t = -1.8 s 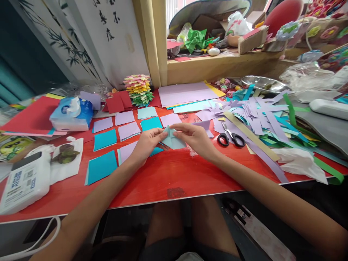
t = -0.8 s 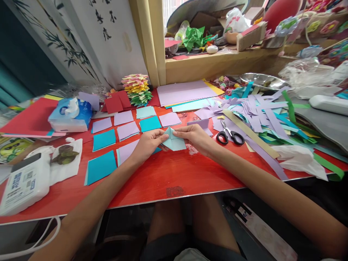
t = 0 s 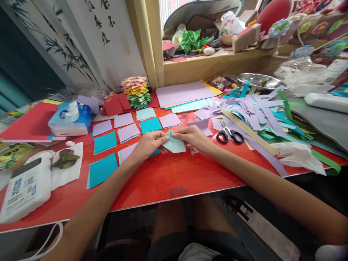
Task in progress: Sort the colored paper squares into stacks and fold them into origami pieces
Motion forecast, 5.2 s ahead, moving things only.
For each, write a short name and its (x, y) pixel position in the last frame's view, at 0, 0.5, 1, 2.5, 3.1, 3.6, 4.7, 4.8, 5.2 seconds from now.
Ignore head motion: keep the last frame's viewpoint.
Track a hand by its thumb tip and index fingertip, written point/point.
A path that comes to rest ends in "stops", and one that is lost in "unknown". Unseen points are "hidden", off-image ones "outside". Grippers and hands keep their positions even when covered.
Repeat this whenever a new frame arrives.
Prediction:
light blue origami paper: (174, 143) (173, 148) (173, 149) (171, 129) (172, 137) (173, 136) (172, 141) stops
left hand: (174, 137)/(170, 141) (171, 136)/(169, 141) (170, 135)/(168, 141) (172, 134)/(169, 135) (169, 132)/(167, 131) (166, 130)/(168, 126) (170, 132)/(170, 137) (170, 133)/(170, 138) (171, 133)/(167, 139)
right hand: (172, 134)/(171, 139) (169, 140)/(175, 146) (170, 142)/(177, 147) (174, 136)/(178, 139) (174, 130)/(174, 135) (179, 126)/(173, 125) (174, 131)/(171, 135) stops

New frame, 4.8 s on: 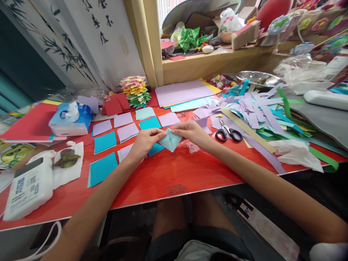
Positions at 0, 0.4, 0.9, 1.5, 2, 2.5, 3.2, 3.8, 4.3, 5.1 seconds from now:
light blue origami paper: (170, 141) (170, 142) (170, 147) (173, 137) (168, 133) (166, 133) (169, 136) (166, 138) (168, 134) (168, 131)
left hand: (168, 132)/(168, 137) (168, 133)/(165, 139) (169, 134)/(165, 138) (171, 136)/(168, 135) (167, 133)/(165, 130) (162, 129)/(164, 127) (166, 133)/(168, 130) (167, 134)/(168, 131) (170, 135)/(166, 137) (166, 132)/(166, 128)
right hand: (172, 131)/(170, 135) (170, 132)/(169, 137) (167, 140)/(170, 144) (169, 132)/(172, 137) (172, 130)/(169, 128) (174, 133)/(170, 135) (168, 132)/(171, 135) (170, 132)/(171, 137) (170, 133)/(173, 137) (172, 129)/(173, 126)

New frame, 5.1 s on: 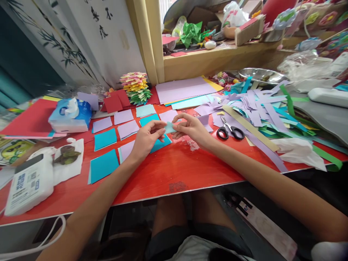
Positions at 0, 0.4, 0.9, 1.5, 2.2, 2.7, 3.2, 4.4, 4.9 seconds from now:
left hand: (167, 129)/(167, 125) (168, 130)/(167, 124) (165, 129)/(166, 127) (167, 129)/(167, 128) (168, 133)/(165, 125) (170, 133)/(168, 123) (169, 130)/(166, 131) (171, 137)/(174, 124) (166, 129)/(169, 126)
right hand: (173, 126)/(174, 123) (173, 125)/(175, 123) (174, 127)/(170, 125) (173, 128)/(171, 127) (170, 131)/(173, 134) (171, 128)/(172, 129) (169, 131)/(171, 136) (172, 128)/(172, 132) (170, 130)/(168, 127)

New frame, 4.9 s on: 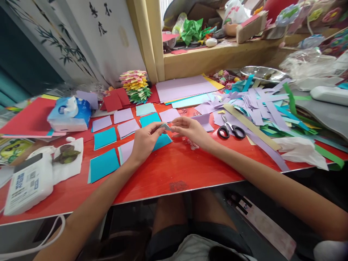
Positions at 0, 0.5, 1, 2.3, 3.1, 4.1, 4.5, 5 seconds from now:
light blue origami paper: (166, 127) (169, 128) (168, 129) (169, 131) (168, 131) (195, 102) (194, 107) (194, 107)
left hand: (167, 128)/(170, 125) (168, 128)/(169, 127) (168, 127)/(168, 123) (170, 130)/(169, 133) (171, 132)/(167, 138) (160, 135)/(166, 117) (162, 134)/(169, 125) (164, 137)/(172, 132)
right hand: (171, 128)/(168, 126) (170, 130)/(169, 133) (171, 131)/(171, 135) (170, 130)/(173, 139) (170, 132)/(173, 138) (200, 99)/(202, 107) (200, 117)/(199, 113) (202, 114)/(197, 115)

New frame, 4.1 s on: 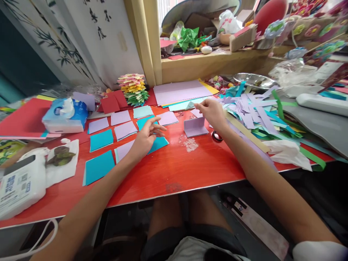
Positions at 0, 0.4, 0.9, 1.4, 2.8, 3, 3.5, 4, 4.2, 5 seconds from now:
creased lavender paper square: (195, 127) (195, 127) (194, 123) (190, 117) (172, 136) (173, 135) (178, 135) (178, 136) (177, 135) (173, 134)
left hand: (157, 137)/(163, 119) (159, 136)/(166, 128) (161, 140)/(169, 134) (164, 131)/(164, 124) (161, 137)/(169, 133) (162, 136)/(169, 127) (164, 138)/(172, 132) (165, 138)/(172, 133) (165, 134)/(168, 134) (165, 132)/(164, 125)
right hand: (196, 103)/(198, 110) (195, 120)/(195, 116) (198, 118)/(193, 118) (191, 110)/(188, 114) (171, 121)/(172, 131) (171, 123)/(170, 129) (171, 124)/(169, 129) (170, 130)/(165, 129) (169, 131)/(164, 126) (166, 135)/(167, 136)

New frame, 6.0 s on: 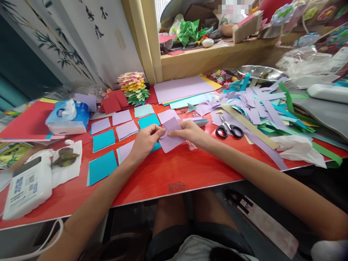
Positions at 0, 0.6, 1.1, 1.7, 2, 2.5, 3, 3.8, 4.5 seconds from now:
creased lavender paper square: (171, 135) (174, 132) (171, 139) (169, 137) (168, 139) (170, 141) (170, 143) (171, 144) (170, 149)
right hand: (168, 135)/(170, 137) (169, 132)/(170, 134) (166, 138)/(168, 140) (170, 131)/(166, 129) (173, 131)/(160, 126) (168, 128)/(162, 131) (168, 133)/(166, 137) (167, 133)/(168, 139) (165, 138)/(169, 143)

